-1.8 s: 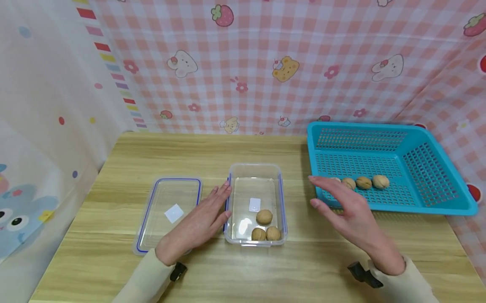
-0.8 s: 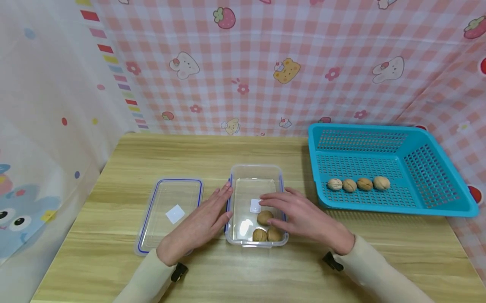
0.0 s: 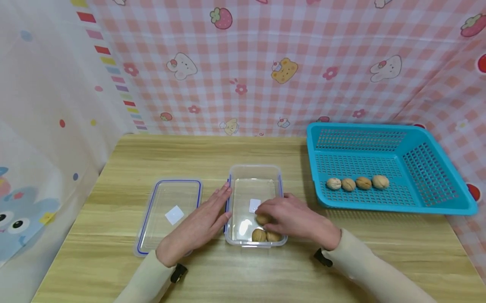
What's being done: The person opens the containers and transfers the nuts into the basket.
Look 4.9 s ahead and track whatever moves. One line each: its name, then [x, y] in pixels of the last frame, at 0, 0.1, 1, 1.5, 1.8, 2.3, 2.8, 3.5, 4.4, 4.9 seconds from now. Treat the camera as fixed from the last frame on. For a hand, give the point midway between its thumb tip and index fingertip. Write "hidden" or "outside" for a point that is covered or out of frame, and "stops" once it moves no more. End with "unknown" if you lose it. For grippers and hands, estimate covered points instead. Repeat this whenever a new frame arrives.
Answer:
brown walnut: [262, 219] [262, 219] [265, 212] [270, 210] [273, 205] [288, 195] [311, 175] [335, 149] [335, 144] [331, 150]
right hand: [258, 218] [258, 219] [260, 210] [265, 207] [269, 205] [282, 196] [305, 174] [326, 148] [328, 143] [324, 149]

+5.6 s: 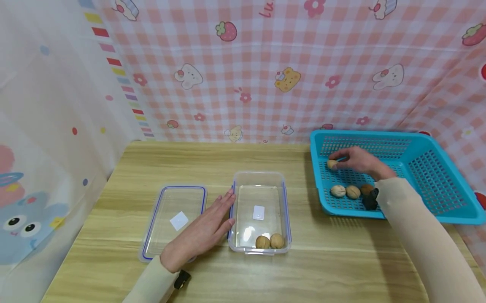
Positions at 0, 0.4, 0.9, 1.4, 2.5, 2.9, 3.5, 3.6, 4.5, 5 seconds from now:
right hand: [325, 162] [325, 164] [326, 164] [329, 156] [327, 158] [313, 174] [278, 208] [273, 213] [258, 232] [257, 237]

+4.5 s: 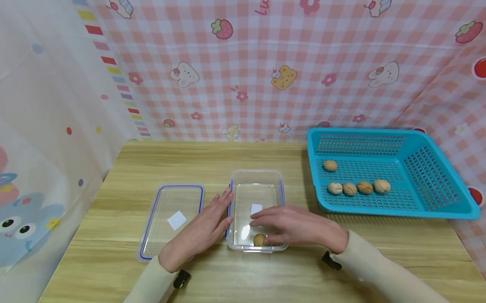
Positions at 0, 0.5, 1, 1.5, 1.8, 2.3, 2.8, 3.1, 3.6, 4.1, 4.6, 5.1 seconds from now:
ridged golden-brown walnut: [260, 240] [260, 240] [259, 241] [259, 241] [257, 237] [259, 228] [269, 217] [279, 208] [298, 193] [324, 175] [336, 165] [344, 158]
right hand: [256, 230] [254, 236] [255, 239] [256, 238] [254, 234] [257, 226] [266, 215] [276, 207] [297, 192] [321, 177] [333, 166] [339, 158]

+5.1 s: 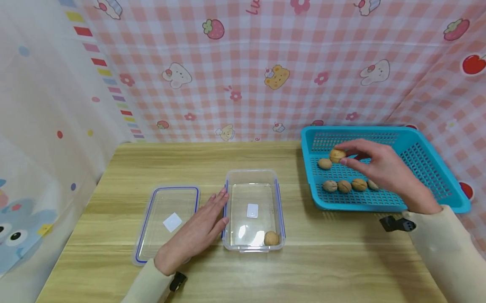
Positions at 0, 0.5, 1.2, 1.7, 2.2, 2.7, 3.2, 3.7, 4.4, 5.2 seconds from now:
ridged golden-brown walnut: [337, 156] [342, 148] [343, 145] [343, 148] [341, 155] [341, 161] stops
right hand: [333, 156] [337, 147] [336, 143] [336, 146] [335, 153] [334, 159] [332, 161] [331, 162] [336, 153] [333, 146]

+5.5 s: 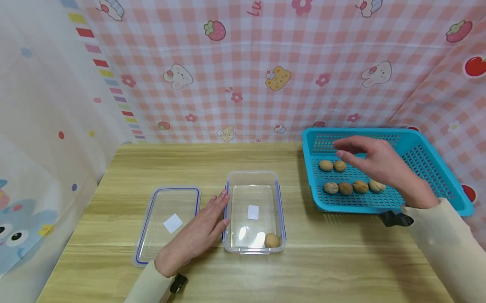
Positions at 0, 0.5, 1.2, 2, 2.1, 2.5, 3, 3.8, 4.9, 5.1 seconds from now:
light tan walnut: [272, 241] [272, 241] [272, 241] [272, 241] [272, 241] [272, 241] [272, 241] [269, 239] [266, 231] [265, 228]
right hand: [330, 151] [317, 163] [287, 190] [264, 222] [264, 223] [264, 228] [262, 233] [262, 237] [261, 228] [261, 225]

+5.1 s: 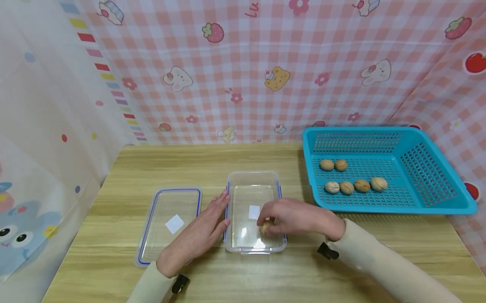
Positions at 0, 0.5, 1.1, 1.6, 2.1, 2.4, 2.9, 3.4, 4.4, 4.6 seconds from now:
light tan walnut: [266, 228] [268, 220] [274, 211] [288, 199] [304, 187] [315, 180] [338, 170] [353, 159] [354, 146] [354, 147]
right hand: [261, 225] [262, 218] [269, 210] [283, 198] [299, 187] [310, 181] [331, 170] [345, 159] [344, 145] [344, 145]

